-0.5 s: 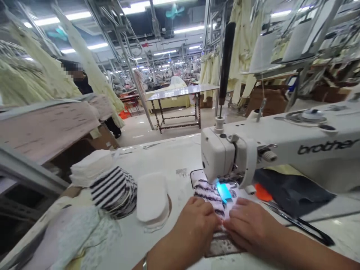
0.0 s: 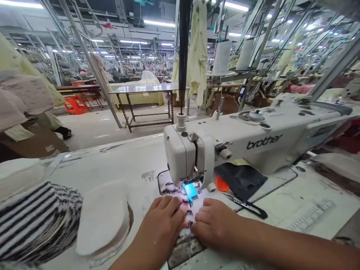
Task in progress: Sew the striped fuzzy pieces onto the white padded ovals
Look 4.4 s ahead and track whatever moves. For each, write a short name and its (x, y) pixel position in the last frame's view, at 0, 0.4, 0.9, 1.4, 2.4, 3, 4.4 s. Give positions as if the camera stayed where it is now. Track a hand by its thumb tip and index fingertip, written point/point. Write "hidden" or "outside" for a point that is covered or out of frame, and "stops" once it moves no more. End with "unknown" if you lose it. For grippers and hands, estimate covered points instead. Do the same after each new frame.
black-and-white striped fuzzy piece with white backing: (183, 204) (180, 199) (179, 195) (178, 191) (169, 181) (167, 190) (200, 242)
left hand: (183, 218)/(190, 209) (182, 209)/(186, 202) (183, 206)/(188, 199) (183, 205)/(186, 207) (176, 189)/(176, 195) (175, 201)/(175, 205) outside
right hand: (197, 223)/(200, 230) (193, 210)/(197, 216) (193, 210)/(196, 215) (193, 208)/(193, 210) (192, 205)/(189, 207) (194, 215)/(186, 209) outside/(211, 266)

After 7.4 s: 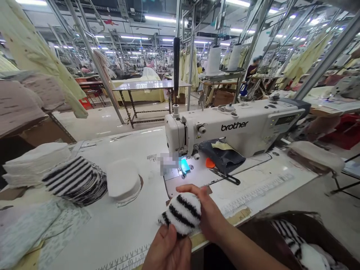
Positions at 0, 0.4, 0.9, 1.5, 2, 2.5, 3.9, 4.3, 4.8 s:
black-and-white striped fuzzy piece with white backing: (182, 213) (186, 213) (189, 221) (176, 200) (194, 220) (189, 214) (192, 207) (193, 209) (202, 209)
right hand: (195, 189)/(177, 194) (198, 190)/(183, 184) (174, 193)/(178, 202) (197, 177)/(179, 184) (188, 199)/(182, 180) (195, 209)/(190, 180) (217, 216)/(203, 215) (212, 211)/(204, 202) (204, 185)/(198, 193)

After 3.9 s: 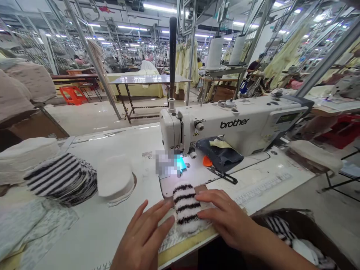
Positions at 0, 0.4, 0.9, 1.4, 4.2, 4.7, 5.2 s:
black-and-white striped fuzzy piece with white backing: (186, 208) (187, 209) (197, 210) (192, 221) hidden hidden hidden
black-and-white striped fuzzy piece: (54, 175) (54, 175) (54, 175) (54, 175) (56, 174) (140, 212) (167, 198)
white padded oval: (114, 175) (114, 175) (114, 175) (114, 175) (173, 199) hidden hidden
left hand: (162, 230)/(182, 216) (174, 206)/(177, 190) (199, 213)/(188, 197) (185, 198)/(184, 202) (41, 162)/(41, 161) (137, 181)/(136, 185) (163, 177)/(163, 177)
right hand: (213, 217)/(198, 216) (208, 212)/(200, 202) (200, 185)/(194, 193) (194, 192)/(190, 172) (181, 232)/(173, 207) (180, 229)/(183, 179) (186, 198)/(176, 202)

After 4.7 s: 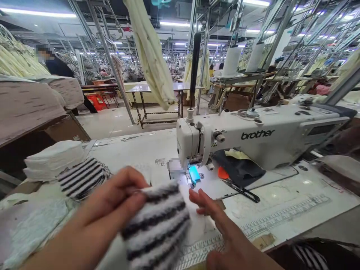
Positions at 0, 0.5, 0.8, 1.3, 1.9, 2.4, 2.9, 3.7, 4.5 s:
black-and-white striped fuzzy piece: (157, 227) (182, 210) (183, 209) (184, 207) (185, 207) (184, 208) (189, 207) (187, 196) (187, 192)
left hand: (157, 194)/(154, 197) (177, 188)/(177, 188) (178, 185)/(179, 188) (178, 184)/(179, 187) (179, 184)/(180, 187) (179, 184)/(180, 187) (188, 195)/(192, 187) (189, 188)/(193, 181) (194, 197)/(198, 197)
right hand: (199, 252)/(201, 194) (202, 214)/(192, 217) (202, 219)/(196, 226) (204, 218)/(199, 220) (208, 218)/(201, 221) (206, 215)/(201, 221) (205, 214)/(203, 222) (202, 206)/(199, 211) (204, 207)/(202, 213)

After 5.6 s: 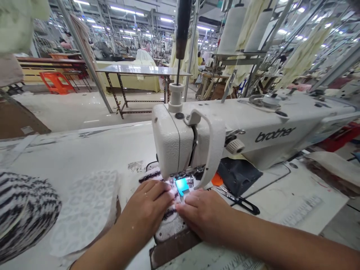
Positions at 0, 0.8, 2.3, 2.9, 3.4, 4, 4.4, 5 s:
black-and-white striped fuzzy piece: (164, 192) (156, 183) (154, 205) (155, 198) (168, 199) stops
left hand: (174, 200)/(178, 198) (170, 191)/(171, 193) (131, 203)/(133, 211) (140, 186)/(140, 195) (165, 201)/(178, 200) (166, 196)/(174, 199) (168, 197)/(173, 201) (169, 195)/(173, 197)
right hand: (184, 214)/(181, 212) (185, 202)/(176, 196) (179, 217)/(179, 217) (176, 218)/(184, 218) (179, 216)/(186, 216) (180, 206)/(185, 208) (180, 206)/(178, 206) (186, 199)/(179, 201)

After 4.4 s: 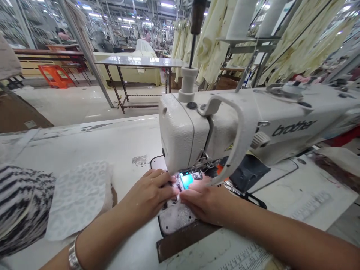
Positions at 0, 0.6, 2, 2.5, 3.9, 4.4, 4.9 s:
black-and-white striped fuzzy piece: (173, 191) (174, 192) (168, 197) (171, 200) (174, 201) (177, 204) (178, 205)
left hand: (175, 192)/(179, 196) (175, 189)/(179, 191) (167, 223)/(169, 228) (188, 226)/(184, 235) (181, 217)/(183, 229) (180, 205)/(184, 197) (179, 204)/(187, 195)
right hand: (187, 200)/(184, 200) (193, 194)/(186, 196) (178, 225)/(185, 227) (198, 235)/(201, 235) (194, 221)/(189, 217) (192, 226)/(195, 227) (196, 220)/(199, 224)

